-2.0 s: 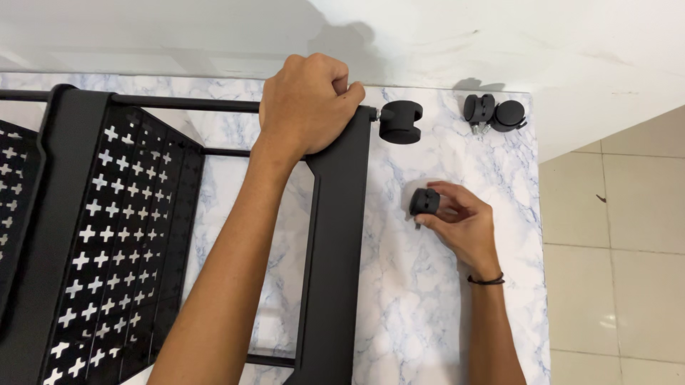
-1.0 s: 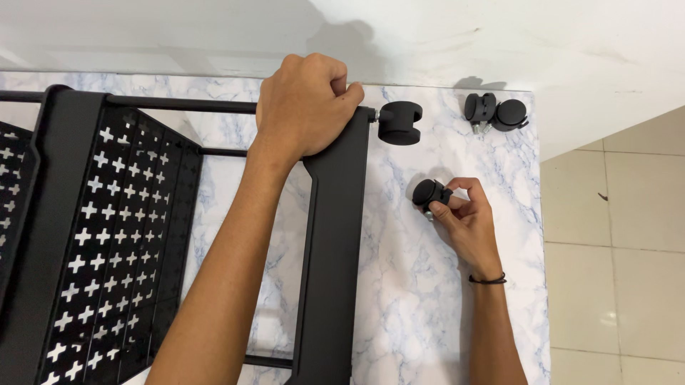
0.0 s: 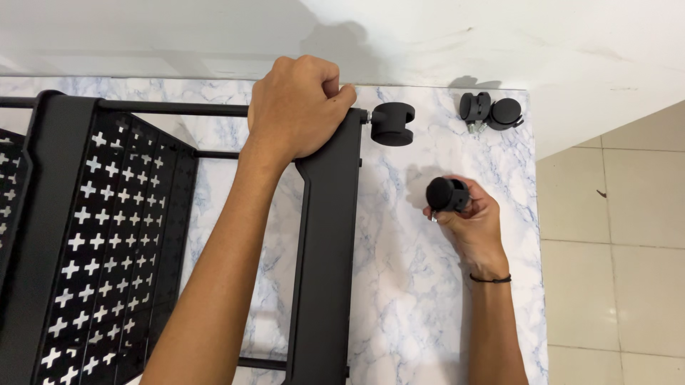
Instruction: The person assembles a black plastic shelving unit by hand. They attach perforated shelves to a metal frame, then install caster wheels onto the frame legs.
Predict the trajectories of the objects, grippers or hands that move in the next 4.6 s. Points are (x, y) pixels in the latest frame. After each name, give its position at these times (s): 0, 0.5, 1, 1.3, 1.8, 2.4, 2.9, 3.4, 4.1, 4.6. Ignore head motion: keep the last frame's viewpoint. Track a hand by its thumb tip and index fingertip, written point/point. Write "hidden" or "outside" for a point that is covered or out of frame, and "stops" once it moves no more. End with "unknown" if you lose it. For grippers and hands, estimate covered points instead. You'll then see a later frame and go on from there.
black caster wheel: (446, 195) (425, 193) (424, 190) (421, 190) (423, 201) (431, 199) (433, 205) (451, 207) (442, 212) (444, 216)
right hand: (432, 211)/(441, 182) (424, 206)/(440, 171) (425, 205)/(435, 172) (424, 205)/(443, 167) (437, 201)/(440, 186) (419, 225)/(439, 176) (414, 226)/(434, 198) (445, 193)/(451, 185) (435, 195)/(426, 204) (440, 192)/(427, 211)

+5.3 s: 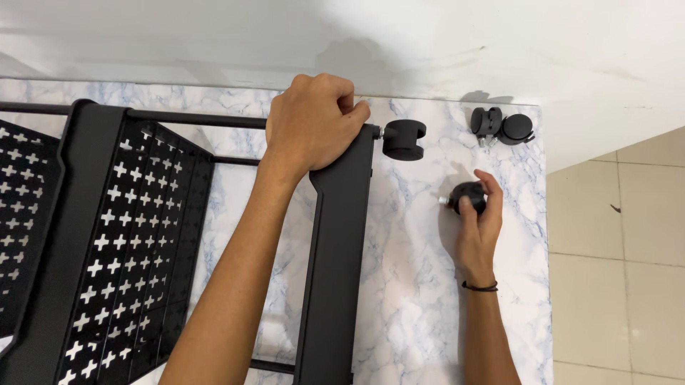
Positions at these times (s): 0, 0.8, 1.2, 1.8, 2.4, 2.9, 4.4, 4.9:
black caster wheel: (467, 199) (472, 205) (468, 210) (464, 209) (462, 210) (450, 199) (451, 203) (454, 207)
right hand: (465, 201)/(474, 177) (482, 191)/(476, 186) (468, 202)/(475, 193) (467, 195)/(458, 195) (476, 194)/(461, 192) (439, 205)/(453, 186) (444, 213)/(468, 185) (439, 211)/(458, 190)

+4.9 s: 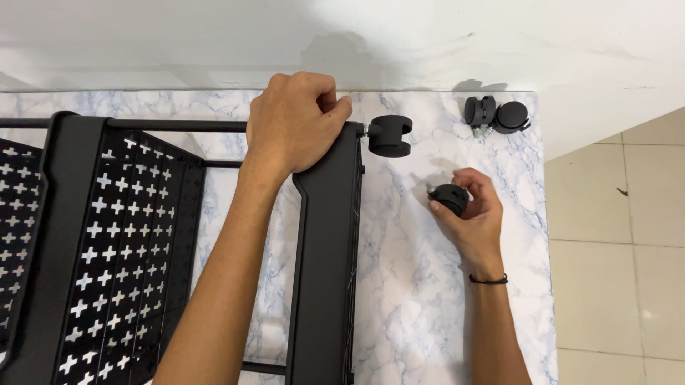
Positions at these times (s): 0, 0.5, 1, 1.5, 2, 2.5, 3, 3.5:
black caster wheel: (448, 199) (439, 193) (452, 201) (454, 207) (460, 200) (460, 204) (467, 201) (474, 213)
right hand: (433, 204)/(452, 181) (427, 203)/(452, 194) (462, 201)/(484, 197) (475, 206)/(483, 198) (480, 207)/(490, 181) (480, 196)/(481, 177) (470, 207)/(466, 182) (475, 208)/(470, 191)

